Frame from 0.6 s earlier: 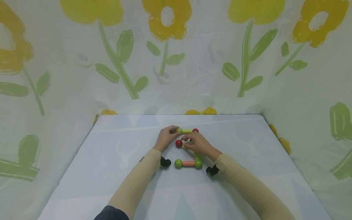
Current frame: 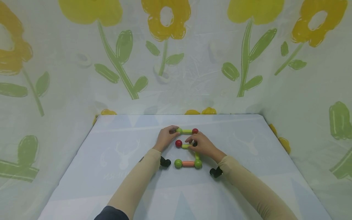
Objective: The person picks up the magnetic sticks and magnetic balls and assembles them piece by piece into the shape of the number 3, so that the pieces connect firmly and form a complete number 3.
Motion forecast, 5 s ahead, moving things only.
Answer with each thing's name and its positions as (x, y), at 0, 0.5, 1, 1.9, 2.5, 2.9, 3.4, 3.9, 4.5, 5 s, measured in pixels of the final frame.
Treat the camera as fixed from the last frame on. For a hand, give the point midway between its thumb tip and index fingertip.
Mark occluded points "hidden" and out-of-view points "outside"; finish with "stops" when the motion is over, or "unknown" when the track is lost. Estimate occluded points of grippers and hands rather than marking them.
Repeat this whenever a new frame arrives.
right hand: (186, 146) (187, 147) (187, 147) (190, 146) (193, 146) (193, 146) stops

